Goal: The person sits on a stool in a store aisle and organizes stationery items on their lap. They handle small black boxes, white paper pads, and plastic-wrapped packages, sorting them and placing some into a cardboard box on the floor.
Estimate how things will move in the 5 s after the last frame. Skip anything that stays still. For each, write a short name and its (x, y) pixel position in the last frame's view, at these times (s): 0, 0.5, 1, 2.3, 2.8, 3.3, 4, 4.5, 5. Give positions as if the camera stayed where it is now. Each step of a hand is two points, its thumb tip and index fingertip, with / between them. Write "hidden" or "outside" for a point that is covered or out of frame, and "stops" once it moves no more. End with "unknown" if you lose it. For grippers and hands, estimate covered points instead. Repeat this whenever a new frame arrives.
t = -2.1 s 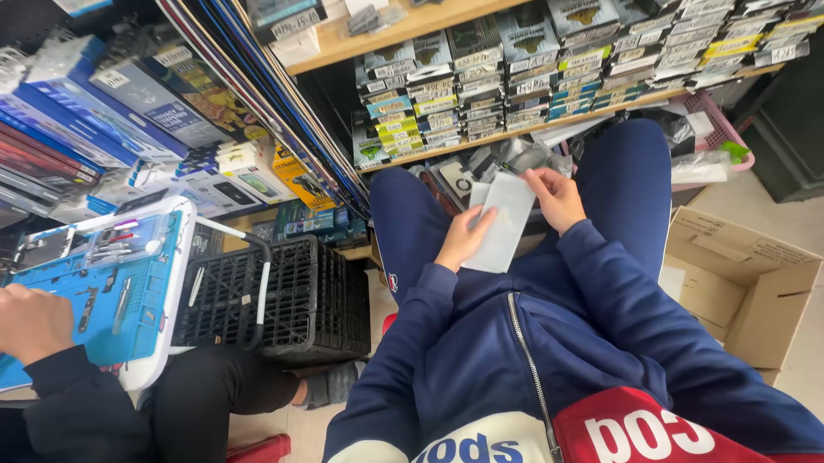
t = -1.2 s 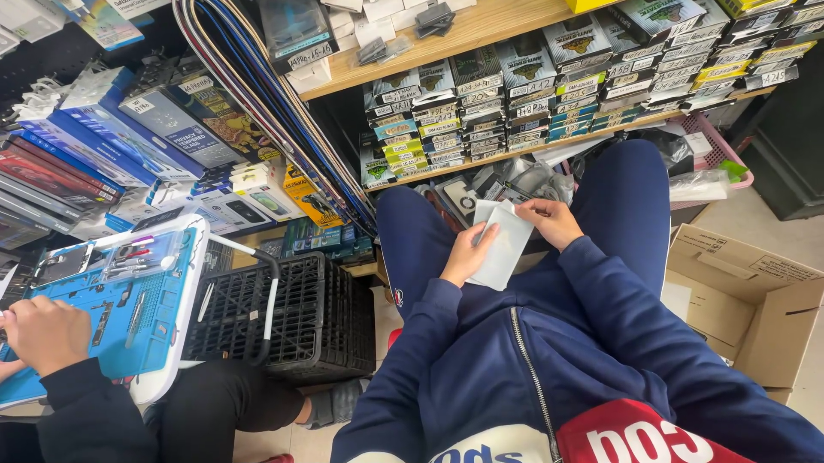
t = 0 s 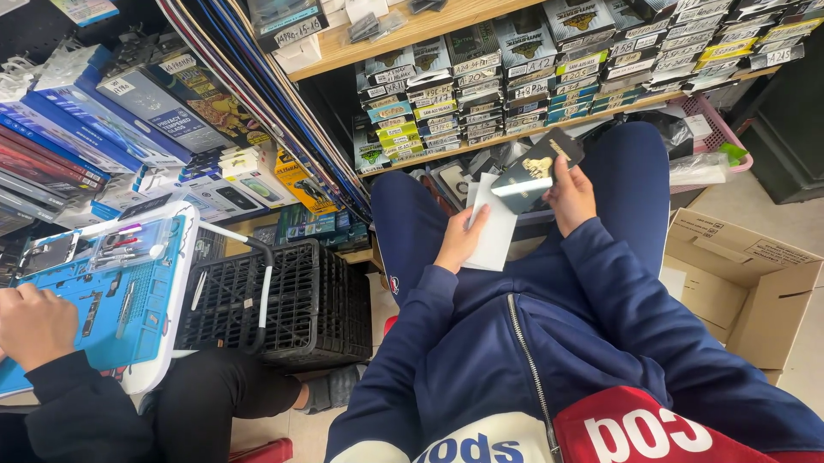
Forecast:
white translucent sleeve: (491, 225) (491, 234) (492, 239) (491, 241) (492, 242) (492, 244) (481, 233) (471, 229) (487, 236)
black screen protector with gold logo: (537, 171) (519, 180) (525, 187) (529, 194) (529, 195) (531, 197) (502, 180) (480, 165) (509, 189)
left hand: (491, 205)/(495, 217) (495, 206)/(495, 222) (502, 211)/(502, 224) (503, 213)/(501, 227) (500, 214)/(498, 229) (503, 216)/(499, 232) (480, 204)/(483, 216) (462, 194)/(472, 205) (492, 206)/(495, 219)
right hand: (557, 157)/(549, 171) (501, 205)/(564, 138) (554, 161)/(556, 157) (577, 159)/(568, 169) (522, 177)/(559, 162) (572, 159)/(566, 167) (480, 216)/(474, 185) (476, 225)/(465, 207) (515, 185)/(516, 154)

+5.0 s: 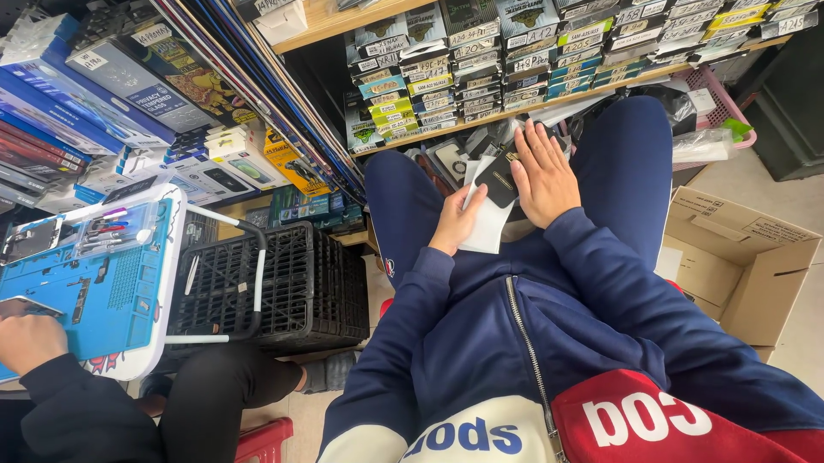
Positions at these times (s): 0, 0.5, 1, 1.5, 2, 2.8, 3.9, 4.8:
white translucent sleeve: (484, 216) (479, 210) (483, 212) (486, 205) (490, 210) (495, 212) (502, 199) (700, 326)
black screen protector with gold logo: (507, 167) (511, 152) (507, 163) (524, 153) (544, 129) (521, 149) hidden hidden
white translucent sleeve: (470, 175) (462, 172) (462, 176) (464, 176) (467, 178) (472, 179) (471, 176) (483, 207)
right hand: (513, 163)/(514, 130) (483, 197)/(469, 169) (531, 153)/(545, 127) (532, 149)/(529, 150) (552, 139)/(548, 140) (524, 162)/(549, 121) (522, 166)/(525, 150) (715, 338)/(717, 327)

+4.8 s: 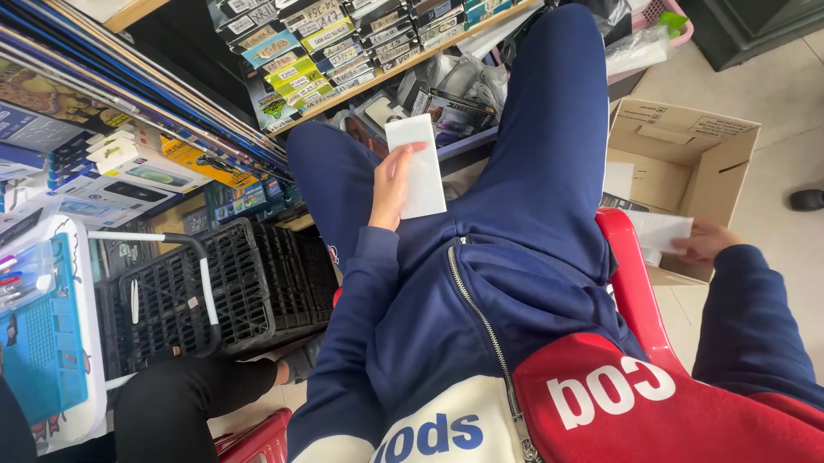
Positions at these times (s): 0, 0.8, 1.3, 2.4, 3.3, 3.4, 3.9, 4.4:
black screen protector with gold logo: hidden hidden hidden (469, 75) (439, 109) stops
left hand: (408, 148)/(428, 149) (415, 145)/(384, 122) (431, 149)/(430, 155) (424, 146)/(422, 163) (416, 145)/(421, 153) (412, 145)/(417, 153) stops
right hand: (671, 241)/(672, 229) (448, 81)/(441, 71) (440, 120)/(440, 128) (475, 68)/(485, 98) (442, 105)/(443, 65) (422, 127)/(408, 106) (446, 100)/(444, 64) (451, 94)/(454, 59)

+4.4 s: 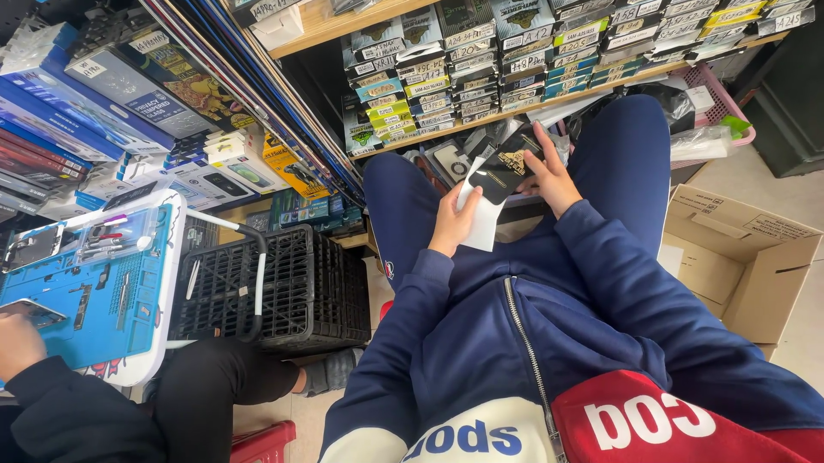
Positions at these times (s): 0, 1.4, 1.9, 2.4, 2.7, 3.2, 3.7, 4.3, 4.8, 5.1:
black screen protector with gold logo: (509, 163) (489, 154) (504, 162) (507, 164) (508, 166) (509, 167) (506, 163) (499, 159) stops
left hand: (481, 189)/(485, 192) (465, 180)/(470, 187) (481, 185)/(484, 190) (479, 187)/(482, 189) (482, 189)/(485, 194) (483, 190)/(484, 199) (479, 186)/(483, 189) (475, 184)/(479, 187) stops
right hand: (526, 152)/(533, 124) (493, 192)/(477, 181) (521, 155)/(532, 127) (503, 168)/(495, 146) (507, 167)/(509, 139) (518, 158)/(526, 128) (500, 171)/(490, 156) (492, 190)/(477, 182) (499, 177)/(493, 154) (495, 179)/(482, 175)

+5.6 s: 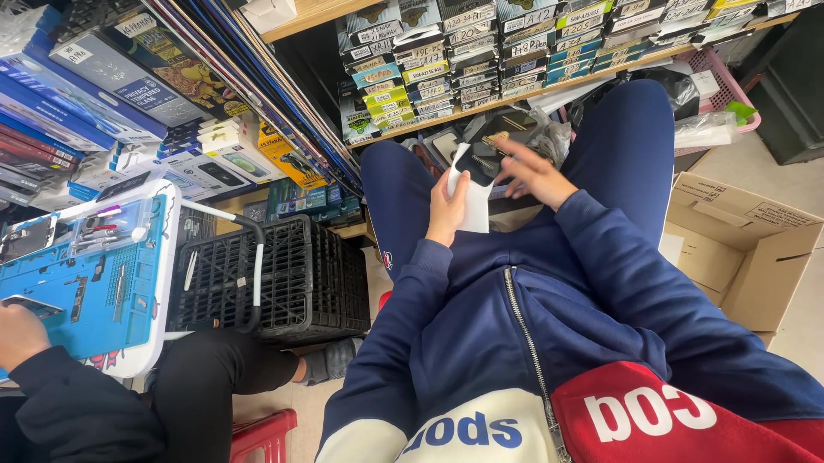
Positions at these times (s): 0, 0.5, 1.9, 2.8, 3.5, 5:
black screen protector with gold logo: (496, 145) (498, 147) (502, 150) (509, 153) (512, 154) (499, 147)
right hand: (504, 160)/(498, 139) (527, 142)/(531, 116) (497, 163)/(480, 156) (504, 157)/(489, 147) (494, 169)/(477, 163) (493, 170)/(476, 164)

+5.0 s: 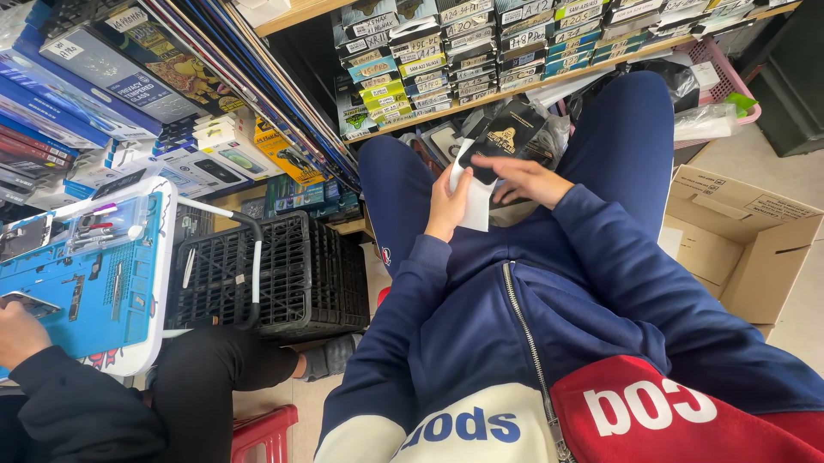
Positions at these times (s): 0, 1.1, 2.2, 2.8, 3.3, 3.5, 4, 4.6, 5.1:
right hand: (494, 164)/(476, 159) (520, 140)/(518, 114) (492, 166)/(480, 149) (507, 148)/(508, 121) (488, 178)/(474, 161) (492, 171)/(477, 157) (491, 182)/(477, 167) (489, 179)/(477, 156) (527, 137)/(534, 109)

